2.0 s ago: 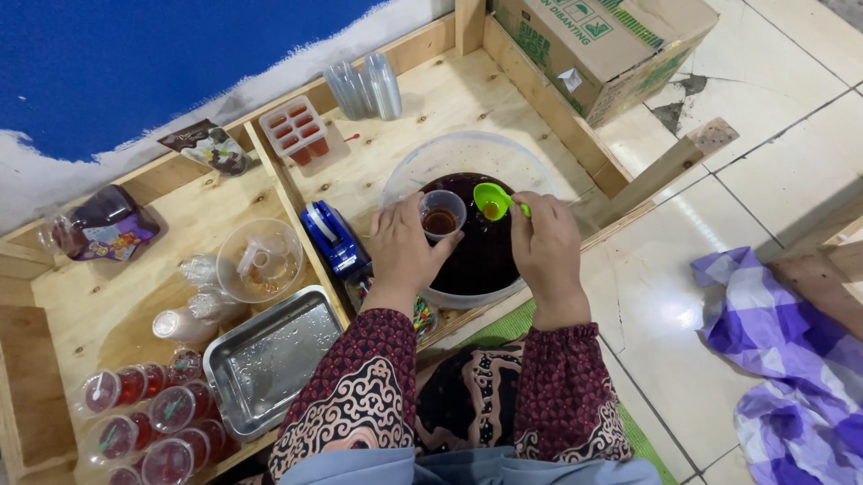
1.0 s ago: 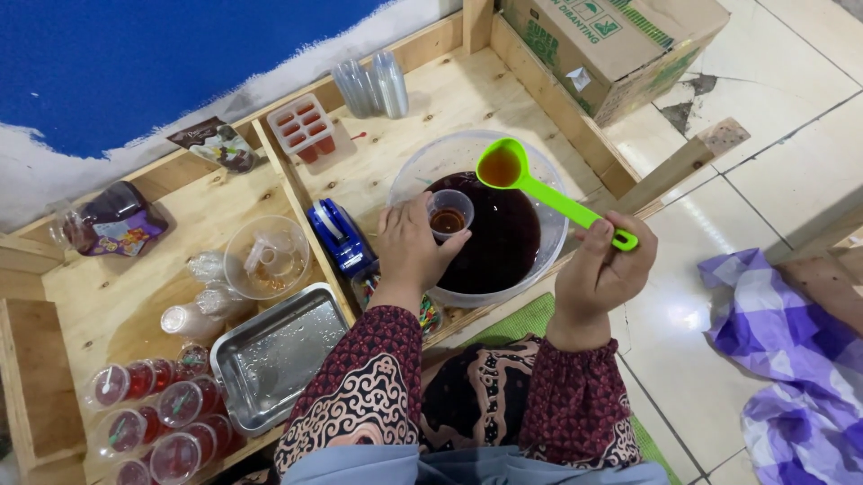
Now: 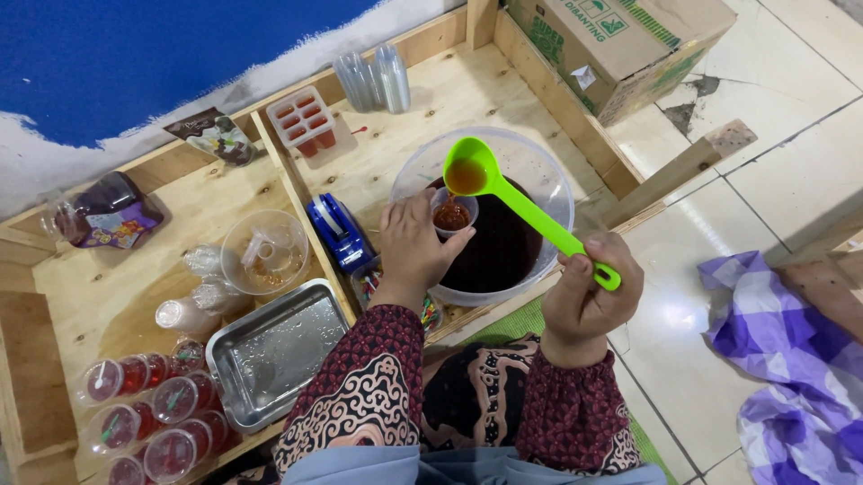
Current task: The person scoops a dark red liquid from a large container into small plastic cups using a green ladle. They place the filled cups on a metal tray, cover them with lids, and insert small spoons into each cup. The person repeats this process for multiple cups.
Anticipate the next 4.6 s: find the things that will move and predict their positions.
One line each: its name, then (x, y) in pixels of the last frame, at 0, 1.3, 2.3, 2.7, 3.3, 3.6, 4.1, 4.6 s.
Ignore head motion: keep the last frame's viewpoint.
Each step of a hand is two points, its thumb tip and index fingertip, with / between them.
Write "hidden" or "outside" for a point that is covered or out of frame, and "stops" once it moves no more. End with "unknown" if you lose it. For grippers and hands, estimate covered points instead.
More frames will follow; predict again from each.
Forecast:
green plastic ladle: (523, 207) (512, 195) (554, 191) (545, 206) (533, 211) (529, 208) (535, 183) (513, 203)
right hand: (587, 259)/(589, 249) (527, 197)/(525, 193) (620, 220)/(621, 212) (616, 245)/(617, 236) (607, 268)/(610, 260) (600, 261)/(602, 254) (569, 202)/(568, 192) (528, 198)/(530, 194)

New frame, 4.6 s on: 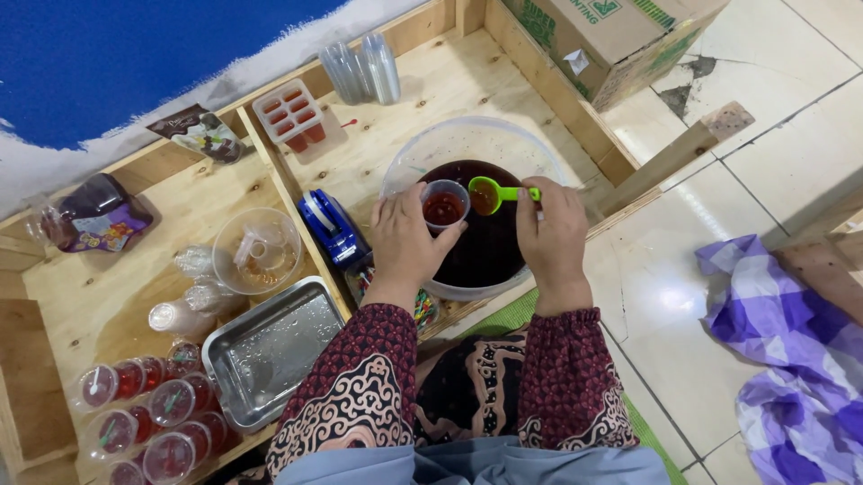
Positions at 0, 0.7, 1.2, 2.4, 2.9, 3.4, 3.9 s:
green plastic ladle: (504, 194) (540, 188) (532, 201) (511, 179) (498, 191) (534, 180) (537, 193)
right hand: (519, 188)/(521, 184) (604, 211)/(607, 201) (605, 241)/(607, 232) (544, 192)/(544, 181) (515, 187)/(518, 179) (597, 190)/(599, 180) (617, 227)/(618, 217)

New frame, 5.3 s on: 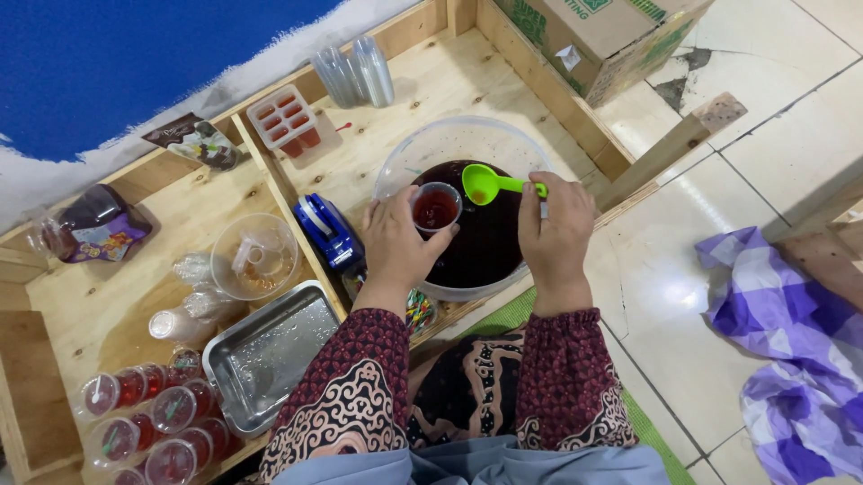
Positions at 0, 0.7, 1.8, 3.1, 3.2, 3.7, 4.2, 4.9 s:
green plastic ladle: (503, 183) (525, 180) (529, 193) (462, 222) stops
small clear plastic cup: (434, 209) (434, 208) (435, 209) (429, 217) (429, 223) (375, 293) (286, 372) (278, 383)
left hand: (454, 230)/(414, 189) (458, 230)/(414, 189) (459, 230)/(414, 191) (451, 242)/(407, 196) (453, 244)/(406, 198) (409, 311)/(350, 271) (318, 384)/(257, 357) (304, 394)/(259, 370)
right hand: (527, 184)/(529, 176) (582, 189)/(583, 182) (625, 231)/(628, 223) (482, 208)/(483, 189) (475, 215)/(475, 193) (414, 278)/(410, 256) (335, 346)/(325, 333) (296, 363)/(286, 354)

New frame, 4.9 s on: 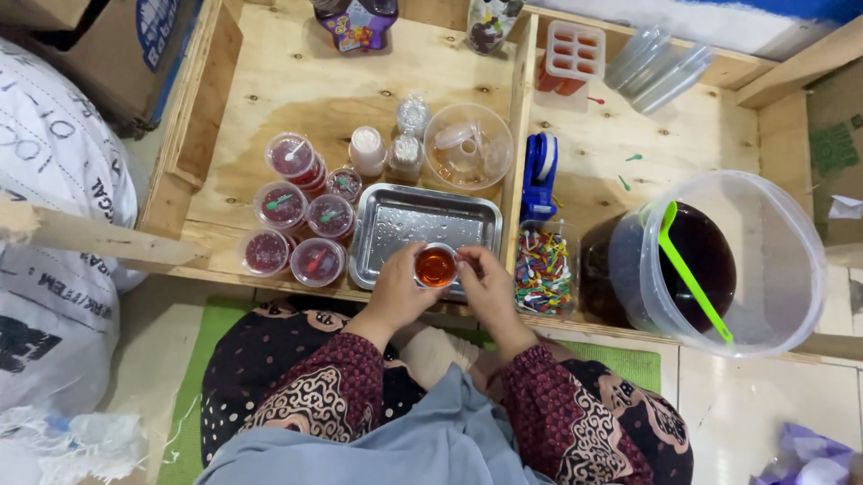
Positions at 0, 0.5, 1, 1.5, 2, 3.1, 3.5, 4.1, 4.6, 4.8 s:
small clear plastic cup: (434, 267) (437, 253) (438, 253) (440, 246) (438, 236) (433, 243) (440, 238) (443, 246) stops
left hand: (446, 292)/(426, 244) (441, 269)/(429, 233) (436, 272)/(428, 234) (440, 270)/(431, 225) (449, 244)/(440, 210) (439, 242)/(445, 219) (441, 257)/(440, 213) (437, 265)/(433, 223) stops
right hand: (463, 264)/(460, 250) (460, 258)/(456, 244) (458, 260)/(453, 246) (488, 201)/(488, 192) (484, 157)/(492, 145) (472, 253)/(473, 251) (469, 245)/(471, 239) (455, 266)/(462, 231) (448, 266)/(454, 223) (448, 266)/(454, 225)

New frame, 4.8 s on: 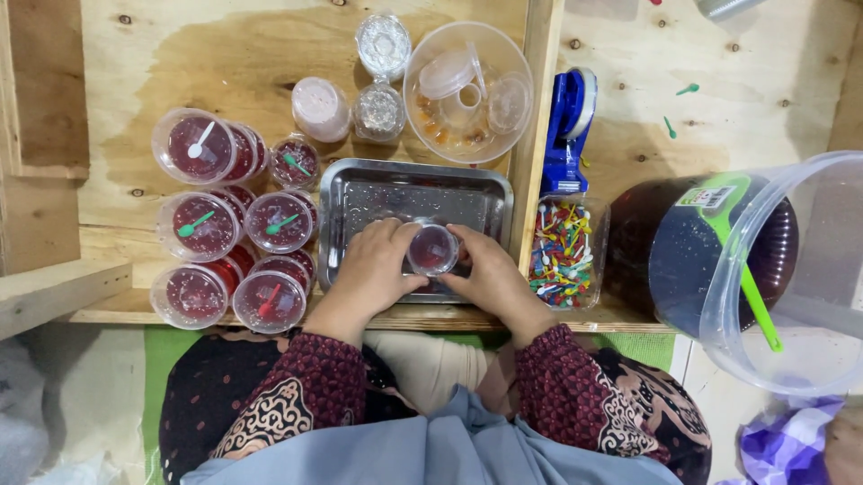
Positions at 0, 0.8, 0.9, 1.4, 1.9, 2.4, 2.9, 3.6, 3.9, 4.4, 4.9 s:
left hand: (424, 282)/(418, 229) (420, 274)/(420, 221) (420, 275)/(421, 226) (418, 275)/(421, 230) (408, 267)/(418, 229) (421, 279)/(420, 233) (419, 277)/(423, 229) (428, 281)/(420, 228) (426, 280)/(422, 227) (419, 271)/(416, 220) (422, 271)/(420, 220)
right hand: (439, 279)/(445, 224) (435, 278)/(440, 224) (437, 277)/(441, 225) (438, 276)/(441, 227) (444, 275)/(459, 251) (441, 279)/(441, 227) (436, 276)/(444, 228) (447, 278)/(448, 227) (447, 278)/(450, 232) (452, 264)/(458, 220) (446, 268)/(451, 222)

